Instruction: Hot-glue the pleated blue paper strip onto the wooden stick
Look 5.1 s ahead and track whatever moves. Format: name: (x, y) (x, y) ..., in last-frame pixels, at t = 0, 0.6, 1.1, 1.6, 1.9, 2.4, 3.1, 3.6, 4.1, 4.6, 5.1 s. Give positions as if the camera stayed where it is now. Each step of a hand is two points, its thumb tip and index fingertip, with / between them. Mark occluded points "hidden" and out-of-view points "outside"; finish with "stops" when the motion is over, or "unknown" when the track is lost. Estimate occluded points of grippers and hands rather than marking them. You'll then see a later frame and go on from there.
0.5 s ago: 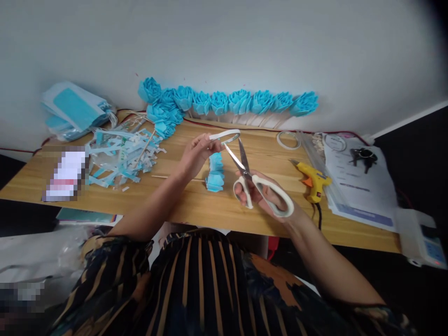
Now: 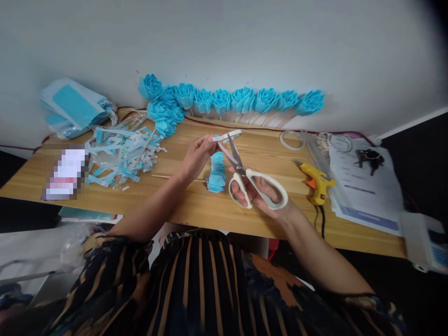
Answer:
white-handled scissors: (244, 176) (244, 172) (254, 176) (288, 195) (299, 194) (313, 203) (304, 210) (311, 203) (278, 195) (271, 173) (288, 182)
thin white tape roll: (227, 137) (227, 137) (231, 142) (261, 158) (277, 155) (300, 159) (289, 162) (267, 156) stops
small piece of white tape: hidden hidden hidden hidden hidden hidden hidden (305, 163) (264, 164) (241, 157) (236, 158)
left hand: (214, 135)/(212, 151) (213, 140)/(215, 155) (221, 144)/(225, 156) (263, 168)/(260, 177) (279, 161)/(273, 170) (304, 172)/(304, 169) (294, 174)/(287, 173) (283, 150)/(283, 143) (269, 168)/(256, 168) (242, 163)/(233, 165) (234, 162)/(232, 165)
right hand: (259, 178)/(231, 176) (256, 171)/(229, 171) (266, 174)/(233, 170) (295, 198)/(270, 184) (305, 200)/(286, 183) (338, 214)/(302, 197) (315, 216)/(281, 210) (324, 209)/(298, 193) (273, 199)/(270, 182) (277, 180)/(277, 168) (243, 159)/(239, 158)

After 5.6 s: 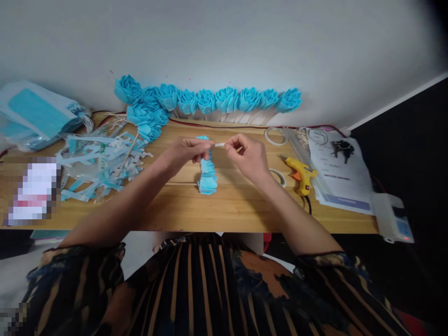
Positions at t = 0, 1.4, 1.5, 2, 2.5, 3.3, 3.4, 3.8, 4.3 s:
small piece of white tape: (219, 145) (203, 137) stops
left hand: (208, 144)/(207, 152) (198, 135)/(196, 140) (198, 135)/(195, 140) (198, 133)/(193, 140) (199, 136)/(198, 140) (198, 134)/(196, 139) (200, 135)/(197, 139) stops
right hand: (230, 145)/(229, 147) (206, 136)/(207, 138) (206, 136)/(207, 138) (206, 136)/(206, 139) (205, 137)/(206, 139) (205, 136)/(206, 139) (205, 136)/(206, 139) (208, 133)/(209, 136) (204, 139)/(202, 133)

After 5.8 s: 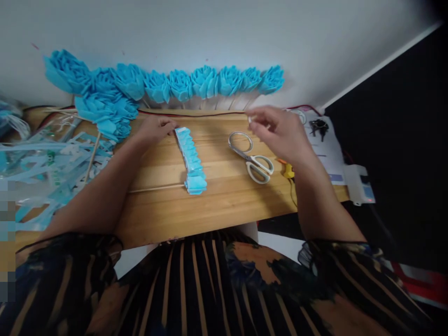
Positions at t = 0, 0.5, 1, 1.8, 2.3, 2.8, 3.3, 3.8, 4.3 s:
white-handled scissors: (253, 162) (250, 164) (272, 125) (291, 123) stops
thin white tape roll: (240, 143) (240, 143) (240, 143) (224, 152) (233, 162) (238, 156) (233, 151) (233, 153) (241, 160)
left hand: (175, 124)/(175, 131) (176, 126)/(176, 128) (177, 128)/(175, 131) (206, 129)/(208, 125) (225, 162)/(219, 171) (223, 151)/(209, 158) (223, 163)/(217, 164) (226, 179)/(217, 172) (226, 191)/(216, 176)
right hand: (249, 126)/(244, 117) (259, 173)/(255, 160) (277, 130)/(278, 119) (234, 159)/(233, 161) (247, 143)/(235, 149) (271, 153)/(248, 162) (243, 166)/(238, 165) (240, 172)/(235, 168) (287, 177)/(257, 139)

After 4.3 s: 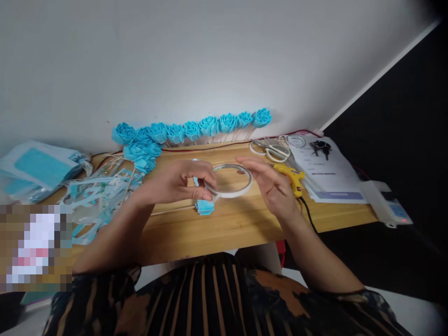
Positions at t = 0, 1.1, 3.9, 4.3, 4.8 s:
white-handled scissors: (272, 148) (272, 148) (262, 201) stops
thin white tape roll: (229, 180) (231, 186) (241, 163) (241, 178) (241, 189)
thicker white tape roll: (259, 147) (259, 147) (244, 159) (243, 177) (242, 189)
left hand: (218, 201)/(215, 194) (222, 199)/(225, 201) unknown
right hand: (263, 190)/(240, 165) (275, 153)/(276, 148) (255, 169)/(252, 171) (248, 191)/(245, 192) (250, 198)/(243, 198)

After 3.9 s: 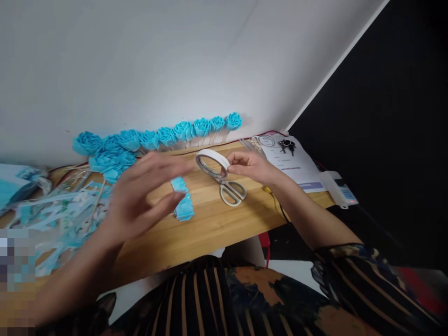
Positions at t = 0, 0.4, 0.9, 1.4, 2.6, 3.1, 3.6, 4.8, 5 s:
thin white tape roll: (212, 165) (213, 180) (214, 191) (213, 192) (230, 151) (229, 152) hidden (202, 168) (191, 176)
thicker white tape roll: (214, 161) (212, 179) (214, 190) (213, 192) (230, 149) (229, 150) hidden (202, 165) (192, 173)
right hand: (224, 171)/(223, 172) (220, 192)/(218, 193) (222, 198)/(217, 199) (221, 199)/(216, 199) (233, 157)/(233, 157) (231, 159)/(232, 158) unknown

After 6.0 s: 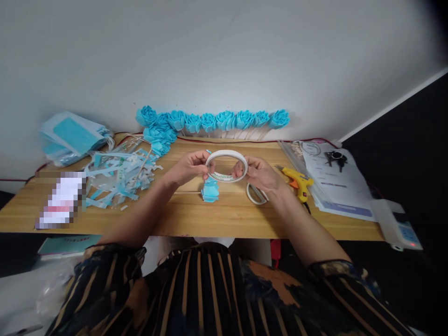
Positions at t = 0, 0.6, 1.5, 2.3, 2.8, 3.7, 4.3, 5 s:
thin white tape roll: (226, 166) (224, 162) (203, 166) (205, 169) (219, 160) (220, 164) (222, 172) (215, 157)
thicker white tape roll: (227, 164) (224, 160) (205, 164) (207, 167) (221, 160) (222, 164) (223, 172) (216, 157)
left hand: (210, 172)/(209, 168) (207, 162)/(209, 163) (214, 156)/(215, 151) (215, 158)/(217, 151) (208, 149)/(213, 161) (209, 164)/(210, 170) (212, 169)/(212, 175) (205, 150)/(207, 163)
right hand: (247, 170)/(241, 173) (242, 163)/(238, 166) (211, 179)/(210, 179) (210, 185)/(209, 185) (219, 176)/(216, 176) (232, 163)/(226, 153) (226, 157)/(219, 151) (217, 174)/(215, 173)

